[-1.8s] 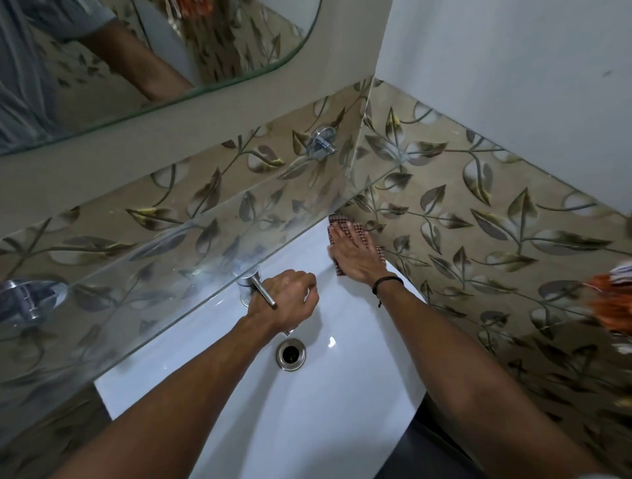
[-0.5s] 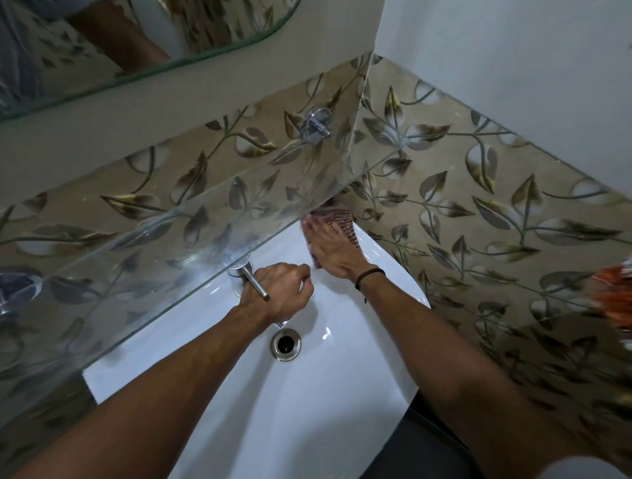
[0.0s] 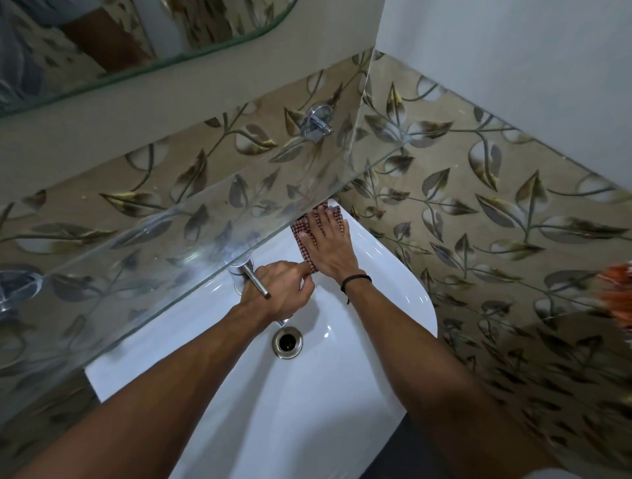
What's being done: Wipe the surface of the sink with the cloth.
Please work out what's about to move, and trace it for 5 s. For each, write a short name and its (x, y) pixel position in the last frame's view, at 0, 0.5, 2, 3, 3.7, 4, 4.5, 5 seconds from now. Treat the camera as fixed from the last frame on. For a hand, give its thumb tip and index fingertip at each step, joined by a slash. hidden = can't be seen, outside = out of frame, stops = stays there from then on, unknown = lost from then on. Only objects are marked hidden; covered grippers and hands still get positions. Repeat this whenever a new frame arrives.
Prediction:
red checkered cloth: (318, 235) (315, 241) (315, 239) (287, 256) (260, 265) (247, 270) stops
left hand: (309, 273)/(303, 277) (309, 274)/(303, 279) (232, 338)/(232, 316) stops
right hand: (306, 235)/(312, 211) (308, 246)/(310, 221) (293, 239)/(310, 216) (269, 274)/(269, 252) (262, 272)/(250, 266) (255, 268)/(252, 269) (272, 272)/(259, 253) (266, 270)/(259, 251)

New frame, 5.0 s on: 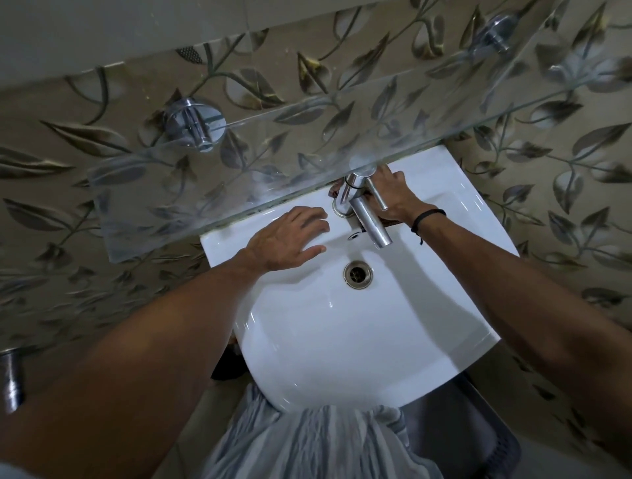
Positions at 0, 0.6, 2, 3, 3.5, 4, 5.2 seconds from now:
red checkered cloth: (348, 191) (361, 227) (404, 185) (415, 189) (398, 208) (385, 228) (403, 214)
left hand: (323, 245)/(322, 229) (322, 239)/(323, 229) (321, 239)/(322, 230) (321, 239)/(323, 232) (321, 237)/(323, 231) (320, 238)/(322, 231) (314, 234)/(319, 229)
right hand: (367, 197)/(362, 178) (352, 215)/(368, 210) (387, 193)/(386, 173) (412, 180)/(430, 167) (416, 194)/(436, 202) (375, 224)/(399, 222) (410, 206)/(424, 208)

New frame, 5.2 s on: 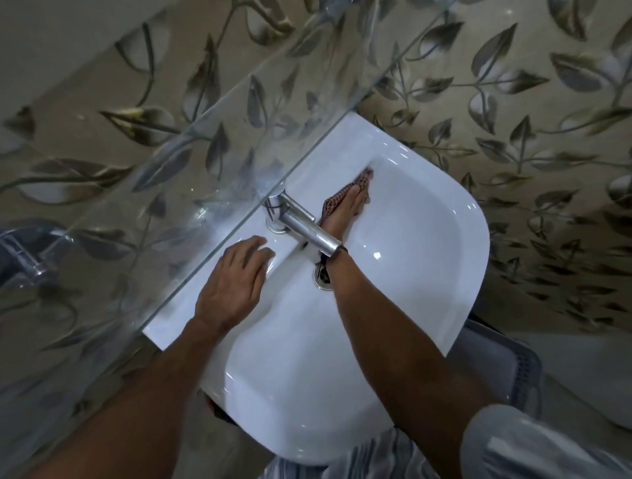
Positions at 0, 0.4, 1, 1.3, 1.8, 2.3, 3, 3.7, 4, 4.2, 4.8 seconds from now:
red checkered cloth: (344, 198) (320, 229) (302, 239) (298, 250) (293, 255) (285, 259) (256, 298) (254, 347) (253, 355) (287, 349) (312, 335)
left hand: (261, 265)/(265, 256) (264, 264)/(266, 254) (264, 265)/(269, 256) (235, 266)/(241, 252) (233, 272)/(239, 265) (229, 277)/(241, 261) (232, 272)/(238, 260) stops
right hand: (346, 188)/(360, 182) (308, 224)/(324, 215) (308, 220)/(327, 206) (288, 241)/(307, 232) (305, 246)/(314, 239) (304, 244)/(312, 235) (276, 285)/(281, 273) (250, 335)/(264, 322) (242, 342)/(250, 327) (269, 342)/(278, 317) (296, 336)/(304, 306)

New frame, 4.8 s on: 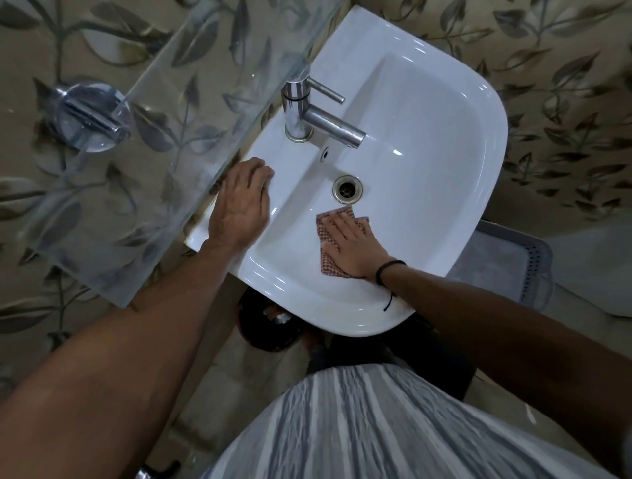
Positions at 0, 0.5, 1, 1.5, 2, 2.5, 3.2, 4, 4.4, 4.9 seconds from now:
red checkered cloth: (341, 242) (348, 249) (328, 248) (347, 243) (351, 203) (361, 193) (376, 252) (329, 243) (313, 251) (302, 273)
left hand: (261, 180)/(266, 173) (261, 179)/(266, 172) (262, 182)/(265, 173) (287, 180)/(285, 170) stops
right hand: (326, 243)/(329, 219) (336, 254)/(330, 229) (314, 252)/(309, 227) (335, 251)/(327, 225) (334, 209)/(336, 184) (343, 201)/(345, 174) (367, 263)/(348, 240) (313, 249)/(309, 223) (299, 253)/(289, 231) (295, 271)/(278, 250)

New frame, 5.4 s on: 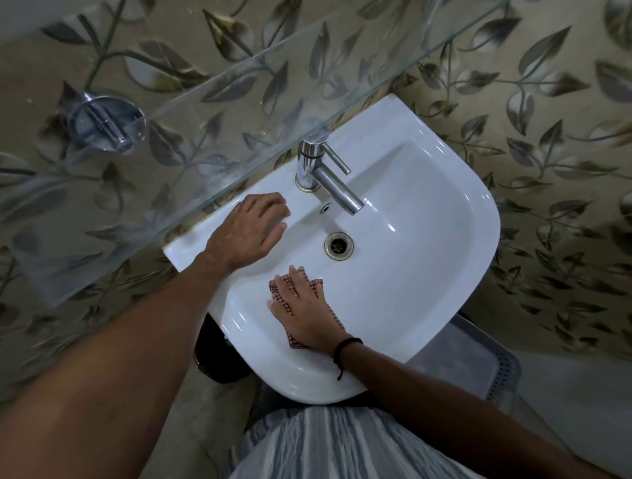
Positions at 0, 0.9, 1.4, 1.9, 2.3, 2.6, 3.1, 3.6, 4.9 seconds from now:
red checkered cloth: (304, 310) (325, 311) (387, 261) (337, 261) (376, 266) (390, 231) (426, 181) (366, 259) (411, 282)
right hand: (277, 306)/(275, 299) (291, 321)/(287, 294) (353, 274)/(353, 246) (300, 270)/(310, 241) (348, 278)/(338, 258) (365, 239)/(361, 221) (397, 196)/(398, 172) (341, 271)/(331, 255) (395, 289)/(380, 268)

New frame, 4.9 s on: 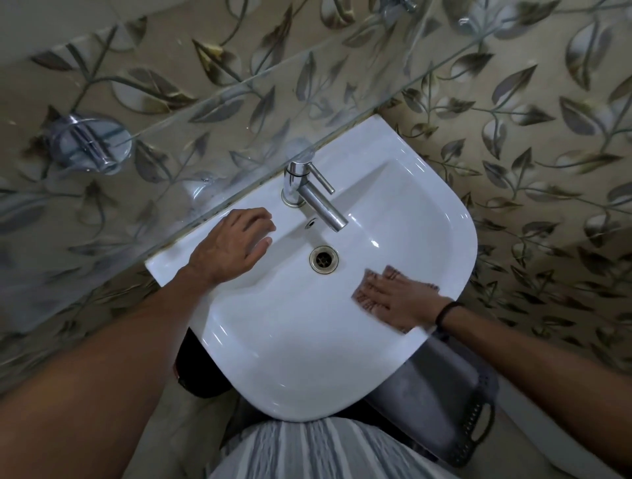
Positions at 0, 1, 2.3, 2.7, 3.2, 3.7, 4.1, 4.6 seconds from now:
red checkered cloth: (393, 297) (378, 271) (326, 231) (333, 243) (323, 190) (327, 174) (329, 162) (333, 148)
right hand: (378, 304)/(363, 283) (383, 250)/(370, 245) (320, 186)/(316, 193) (331, 220)/(327, 199) (314, 143)/(307, 147) (297, 164)/(299, 162) (307, 165)/(305, 130) (275, 174)/(269, 162)

